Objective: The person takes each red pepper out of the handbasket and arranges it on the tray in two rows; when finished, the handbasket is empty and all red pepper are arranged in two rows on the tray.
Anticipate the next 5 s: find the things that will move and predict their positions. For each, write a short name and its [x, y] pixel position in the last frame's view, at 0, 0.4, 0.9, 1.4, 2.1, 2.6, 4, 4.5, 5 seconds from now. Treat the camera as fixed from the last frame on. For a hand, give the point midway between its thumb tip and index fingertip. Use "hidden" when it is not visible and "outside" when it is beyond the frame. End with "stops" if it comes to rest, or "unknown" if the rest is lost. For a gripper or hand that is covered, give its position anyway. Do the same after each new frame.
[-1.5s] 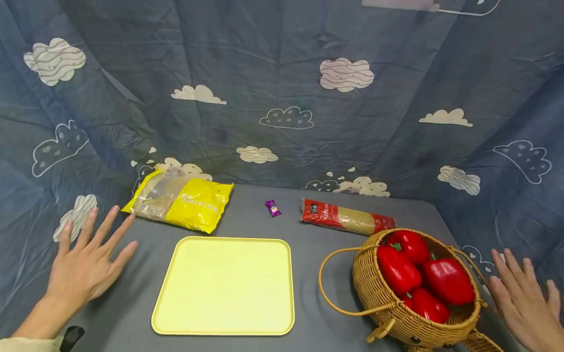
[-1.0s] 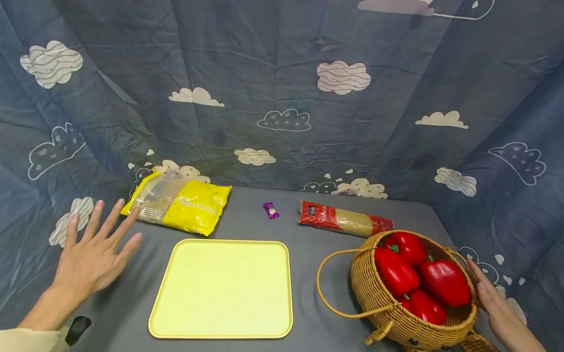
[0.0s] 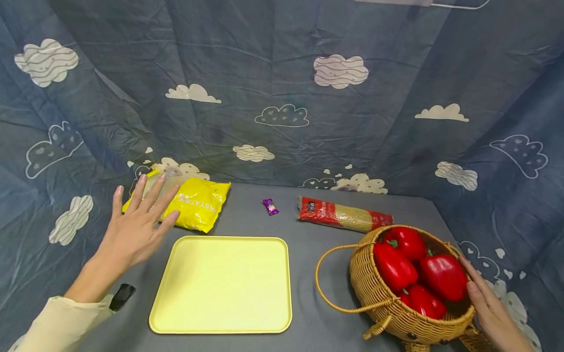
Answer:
red bell pepper: [395, 267] [395, 267] [395, 267] [395, 267] [395, 267] [395, 267] [398, 266] [400, 263] [380, 244]
left hand: [188, 198] [221, 190] [267, 190] [335, 204] [396, 237] [409, 256] [408, 260] [412, 257] [396, 241]

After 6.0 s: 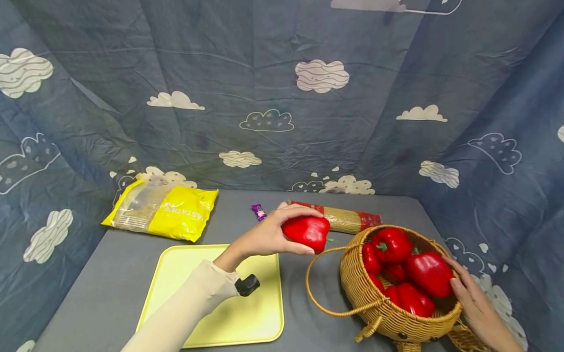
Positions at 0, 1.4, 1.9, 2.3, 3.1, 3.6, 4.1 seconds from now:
red bell pepper: [306, 233] [247, 228] [248, 236] [250, 240] [259, 245] stops
left hand: [325, 232] [259, 227] [257, 235] [258, 240] [267, 244] stops

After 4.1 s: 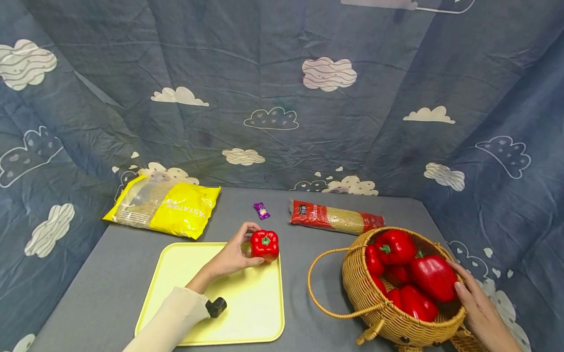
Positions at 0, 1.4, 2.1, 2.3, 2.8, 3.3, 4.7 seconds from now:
left hand: [271, 244] [272, 243] [277, 230] [281, 226] [304, 221] [349, 228] [404, 246]

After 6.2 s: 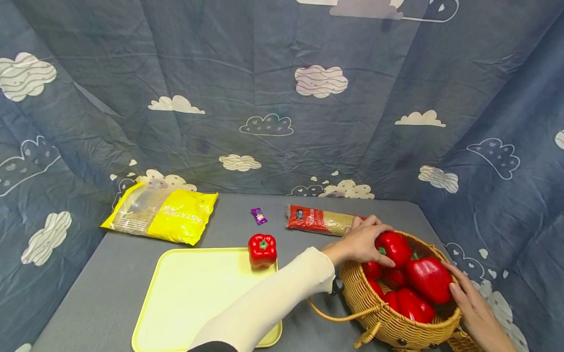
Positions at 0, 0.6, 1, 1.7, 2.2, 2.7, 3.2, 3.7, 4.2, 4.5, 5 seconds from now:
red bell pepper: [393, 248] [395, 247] [393, 240] [354, 234] [325, 232] [292, 232] [261, 228] [238, 231] [231, 237] [229, 240] [228, 244]
left hand: [401, 247] [403, 246] [400, 240] [370, 233] [342, 231] [309, 230] [277, 226] [259, 228] [252, 232] [249, 237] [248, 240]

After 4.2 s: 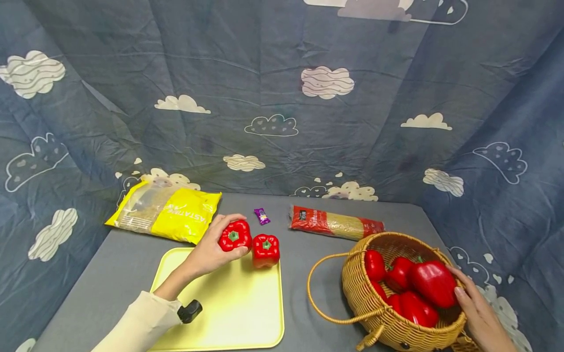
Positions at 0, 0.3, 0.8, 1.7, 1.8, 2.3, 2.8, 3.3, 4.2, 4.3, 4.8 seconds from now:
red bell pepper: [234, 237] [233, 240] [232, 244] [234, 248] stops
left hand: [256, 233] [252, 237] [251, 240] [251, 244] [251, 245] [252, 244] [250, 240] [256, 227] [307, 222] [314, 224] [363, 237]

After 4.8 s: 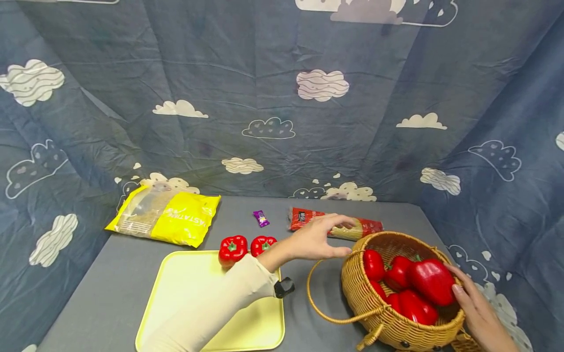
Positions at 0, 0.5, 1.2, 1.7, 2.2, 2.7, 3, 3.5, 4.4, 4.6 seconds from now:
red bell pepper: [432, 282] [432, 282] [432, 282] [433, 281] [432, 283] [432, 282] [426, 271] [419, 264] [382, 242] [358, 229]
left hand: [361, 237] [412, 252] [432, 262] [435, 266] [435, 270] [436, 267] [436, 258] [431, 249] [396, 230] [372, 220]

